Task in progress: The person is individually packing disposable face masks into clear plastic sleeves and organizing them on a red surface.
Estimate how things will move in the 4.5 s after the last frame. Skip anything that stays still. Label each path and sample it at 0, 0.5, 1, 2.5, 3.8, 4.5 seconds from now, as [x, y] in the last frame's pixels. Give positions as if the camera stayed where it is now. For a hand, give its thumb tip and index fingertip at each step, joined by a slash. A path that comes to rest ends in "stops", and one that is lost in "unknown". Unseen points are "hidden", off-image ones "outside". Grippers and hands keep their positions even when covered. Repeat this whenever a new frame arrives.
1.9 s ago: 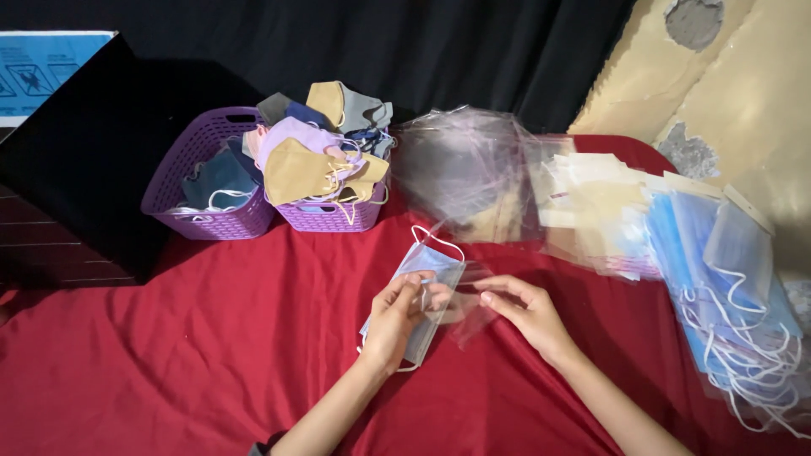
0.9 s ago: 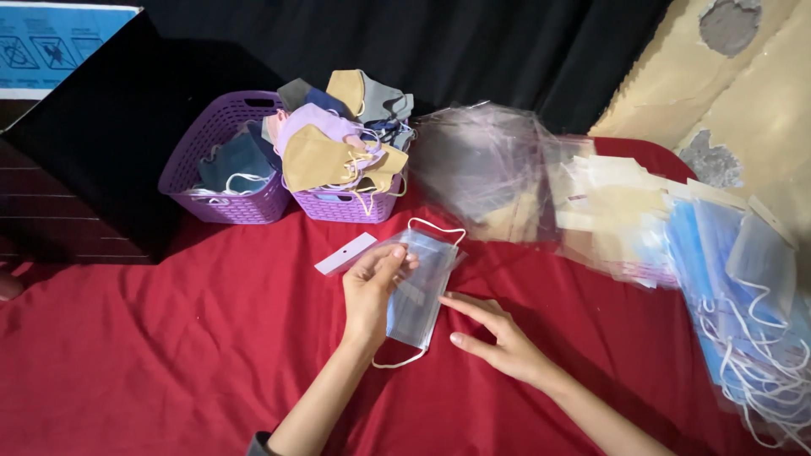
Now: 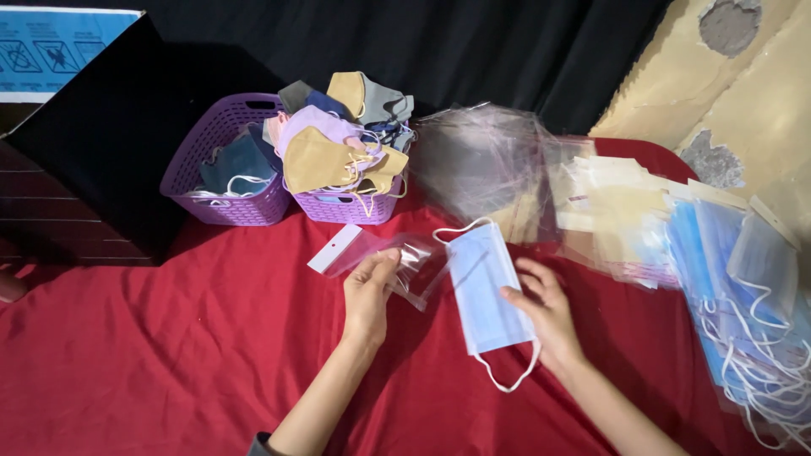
pale blue face mask: [489, 289] [501, 283] [483, 306] [483, 315] [441, 271] [441, 264]
clear plastic sleeve with white header: [380, 263] [376, 255] [376, 254] [411, 270] [431, 263] [430, 256]
left hand: [396, 255]/[398, 250] [386, 244]/[388, 239] [395, 243]/[397, 239] [429, 266]/[429, 251] [443, 277]/[431, 269] [445, 277]/[449, 277]
right hand: [504, 288]/[518, 262] [525, 287]/[527, 264] [504, 305]/[503, 277] [495, 300]/[489, 284] [490, 309]/[487, 300] [494, 299]/[494, 296]

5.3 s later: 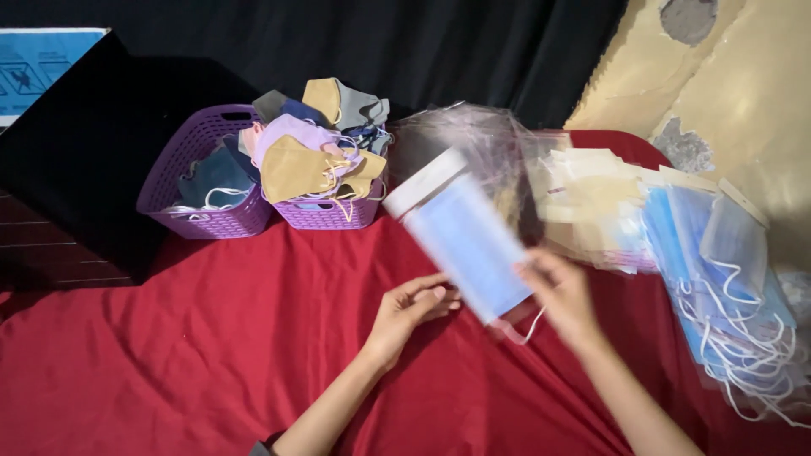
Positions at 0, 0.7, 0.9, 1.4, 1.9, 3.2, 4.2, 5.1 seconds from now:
pale blue face mask: [470, 248] [690, 256] [666, 272] [654, 275] stops
clear plastic sleeve with white header: [461, 237] [688, 246] [664, 263] [652, 267] stops
turquoise face mask: [217, 179] [217, 179] [217, 179] [217, 179] [217, 179] [283, 158] [437, 297] [437, 297]
clear plastic sleeve with white header: hidden hidden hidden hidden hidden hidden [465, 251] [393, 253]
left hand: [444, 292]/[448, 281] [422, 277]/[433, 266] [419, 278]/[431, 265] [282, 215]/[296, 206] [199, 189]/[187, 188] [270, 173]/[263, 167] [465, 282]/[466, 276] [410, 257]/[413, 250]
right hand: [522, 266]/[524, 256] [725, 269]/[738, 258] [714, 266]/[710, 272] [714, 245]/[706, 232] [530, 276]/[524, 263] [583, 259]/[589, 239] [463, 322]/[462, 314] [472, 309]/[477, 297]

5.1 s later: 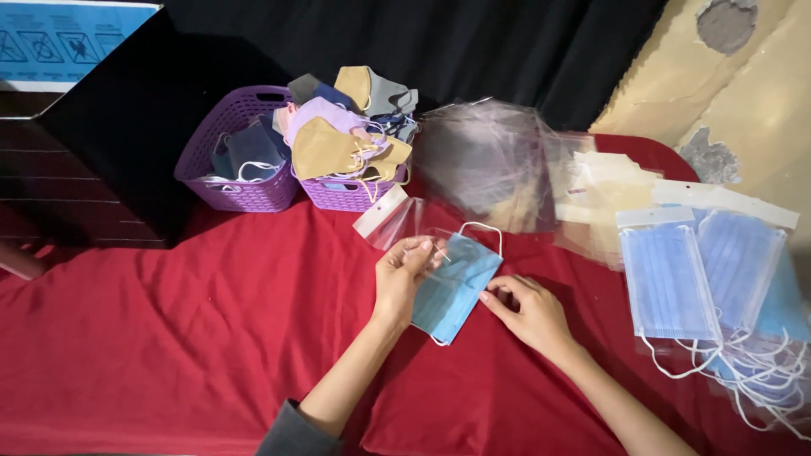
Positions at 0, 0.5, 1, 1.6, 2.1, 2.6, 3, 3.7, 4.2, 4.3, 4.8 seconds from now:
turquoise face mask: [451, 288] [451, 288] [465, 289] [508, 261] [517, 273] [496, 280] [487, 289] [510, 316] [526, 321] [526, 323] [520, 318]
clear plastic sleeve with white header: [412, 238] [412, 238] [408, 235] [409, 234] [405, 232] [404, 234] [408, 237] [411, 237] [417, 236] [417, 237] [436, 245]
left hand: [428, 243]/[431, 237] [412, 232]/[415, 227] [405, 228]/[406, 224] [405, 229]/[406, 224] [406, 229]/[407, 225] [408, 229]/[409, 225] [413, 230]/[413, 226] [406, 229]/[410, 227] [414, 230]/[412, 224] [419, 234]/[418, 227] [443, 248]/[443, 241]
right hand: [484, 300]/[490, 288] [474, 302]/[472, 275] [510, 283]/[504, 279] [528, 270]/[535, 252] [548, 272]/[548, 250] [520, 280]/[518, 256] [509, 292]/[503, 270] [516, 296]/[506, 278] [531, 297]/[516, 290] [531, 299]/[515, 291] [525, 297]/[513, 284]

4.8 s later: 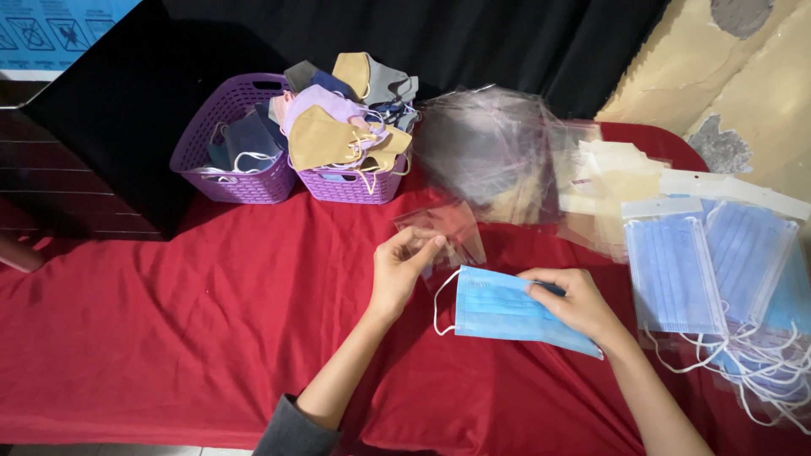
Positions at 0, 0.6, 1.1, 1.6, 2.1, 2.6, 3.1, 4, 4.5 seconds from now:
turquoise face mask: [522, 310] [521, 309] [519, 299] [519, 296] [516, 264] [481, 277] [481, 292] [474, 296] [468, 268]
clear plastic sleeve with white header: [437, 237] [434, 238] [433, 235] [434, 235] [405, 234] [389, 234] [385, 232] [412, 238] [442, 250]
left hand: [444, 239]/[444, 232] [437, 235]/[440, 231] [437, 233]/[439, 229] [438, 236]/[440, 230] [402, 218]/[402, 216] [392, 216]/[391, 218] [383, 214]/[382, 216] [419, 231]/[416, 228] [440, 239]/[430, 228]
right hand: [527, 289]/[515, 276] [526, 287]/[515, 272] [530, 278]/[520, 263] [532, 276]/[521, 261] [545, 262]/[542, 246] [509, 285]/[510, 266] [511, 293]/[509, 273] [502, 293]/[495, 276] [507, 280]/[506, 269]

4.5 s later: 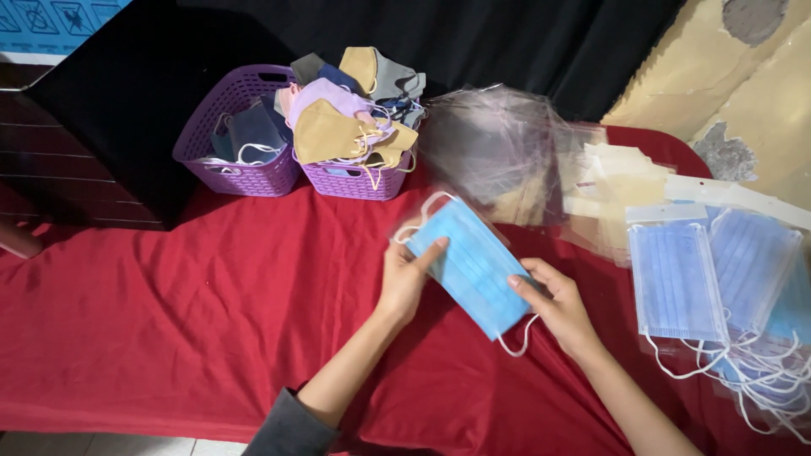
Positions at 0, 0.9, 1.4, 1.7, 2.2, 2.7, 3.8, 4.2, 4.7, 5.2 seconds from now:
turquoise face mask: [471, 267] [459, 245] [467, 245] [459, 245] [463, 244] [458, 242] [715, 260] [721, 277] stops
clear plastic sleeve with white header: [446, 248] [445, 238] [453, 237] [446, 237] [450, 238] [447, 235] [704, 249] [712, 267] stops
left hand: [444, 238]/[435, 226] [459, 249]/[453, 241] [459, 247]/[458, 245] [447, 243]/[444, 239] [455, 246]/[444, 239] [451, 247]/[439, 233] [399, 212]/[400, 192] [231, 139]/[240, 123] [250, 142]/[225, 131] [230, 152]/[220, 150]
right hand: [511, 280]/[509, 270] [513, 280]/[510, 281] [510, 278]/[509, 278] [511, 280]/[509, 279] [513, 278]/[510, 276] [536, 262]/[532, 252] [783, 274]/outside [589, 256]/[595, 227] [497, 286]/[488, 262] [538, 259]/[545, 231]

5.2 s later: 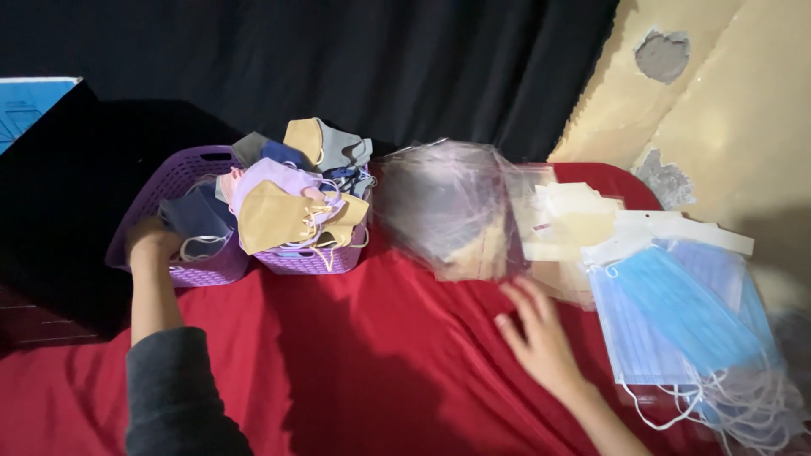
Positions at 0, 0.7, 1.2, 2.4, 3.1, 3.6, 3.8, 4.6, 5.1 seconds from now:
pale blue face mask: [199, 219] [127, 136] [423, 340] [425, 357] [425, 357] [425, 357] [425, 357] [425, 357] [465, 318]
clear plastic sleeve with white header: hidden hidden hidden [400, 327] [402, 318] [376, 319] [392, 318] [369, 307] [358, 302]
left hand: [174, 239]/[163, 236] [107, 168]/[100, 172] [389, 337]/[391, 327] [404, 321]/[414, 299] [421, 331]/[419, 313] [389, 311]/[393, 305] [408, 323]/[402, 313] [388, 309]/[377, 302] [362, 298]/[348, 291]
right hand: [500, 318]/[502, 287] [580, 292]/[581, 269] [577, 281]/[579, 280] [485, 326]/[495, 284] [490, 316]/[481, 312] [466, 345]/[468, 330] [470, 340]/[468, 314] [471, 339]/[484, 339] [497, 309]/[498, 298]

